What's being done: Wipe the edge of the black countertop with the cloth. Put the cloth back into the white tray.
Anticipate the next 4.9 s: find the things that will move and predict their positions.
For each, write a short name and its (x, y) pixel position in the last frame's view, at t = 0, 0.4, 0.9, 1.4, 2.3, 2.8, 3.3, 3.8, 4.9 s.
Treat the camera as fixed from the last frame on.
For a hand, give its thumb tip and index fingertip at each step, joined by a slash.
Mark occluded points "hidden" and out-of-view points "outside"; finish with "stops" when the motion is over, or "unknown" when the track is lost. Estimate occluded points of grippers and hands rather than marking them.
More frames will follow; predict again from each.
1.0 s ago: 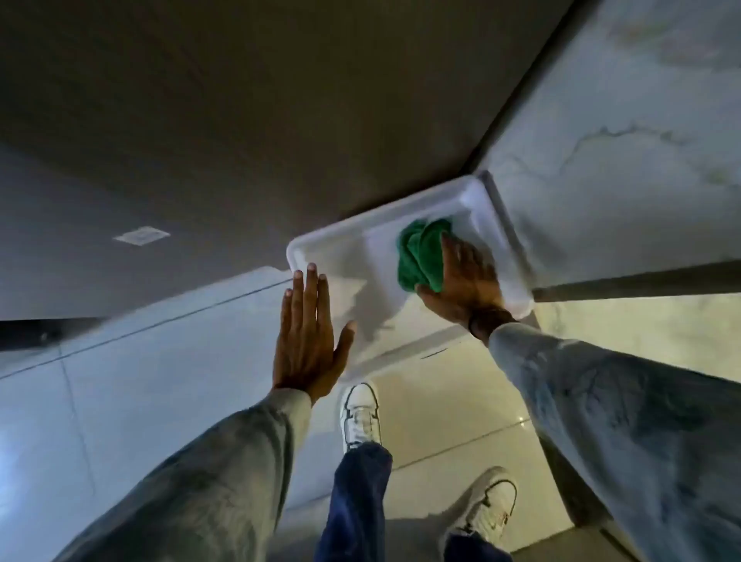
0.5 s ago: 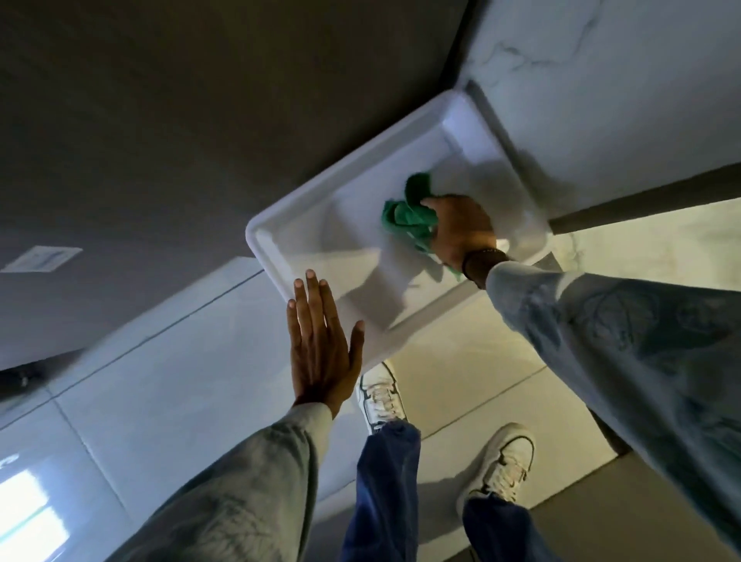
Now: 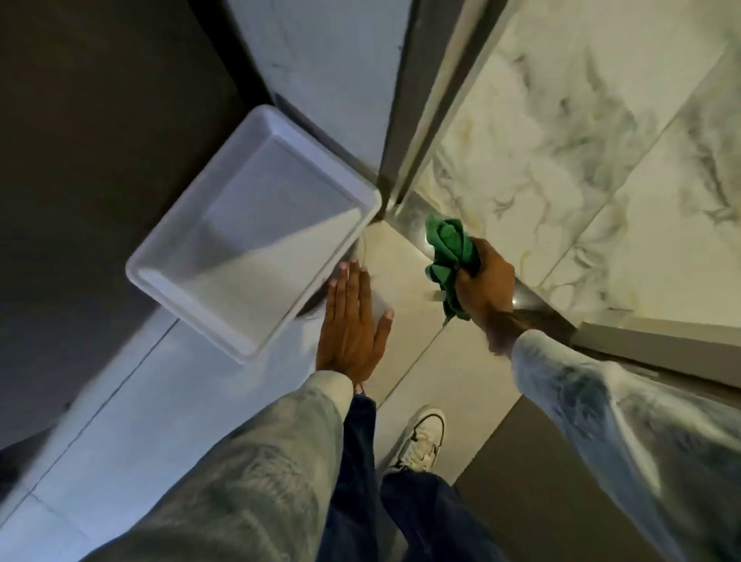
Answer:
green cloth: (450, 262) (443, 232) (411, 223) (434, 239) (509, 294) (545, 318) (497, 262) (454, 248) (360, 209)
left hand: (389, 310)/(361, 269) (412, 281)/(396, 253) (396, 267)/(380, 244) (396, 269)/(379, 245) (398, 269)/(381, 245) (397, 269)/(380, 244) (397, 269)/(380, 244) (396, 268)/(379, 244) (326, 300)/(289, 262)
right hand: (457, 268)/(457, 248) (446, 241)/(454, 227) (394, 229)/(406, 205) (422, 247)/(428, 224) (498, 291)/(519, 283) (539, 312)/(562, 313) (484, 254)/(507, 251) (442, 256)/(453, 236) (358, 207)/(359, 191)

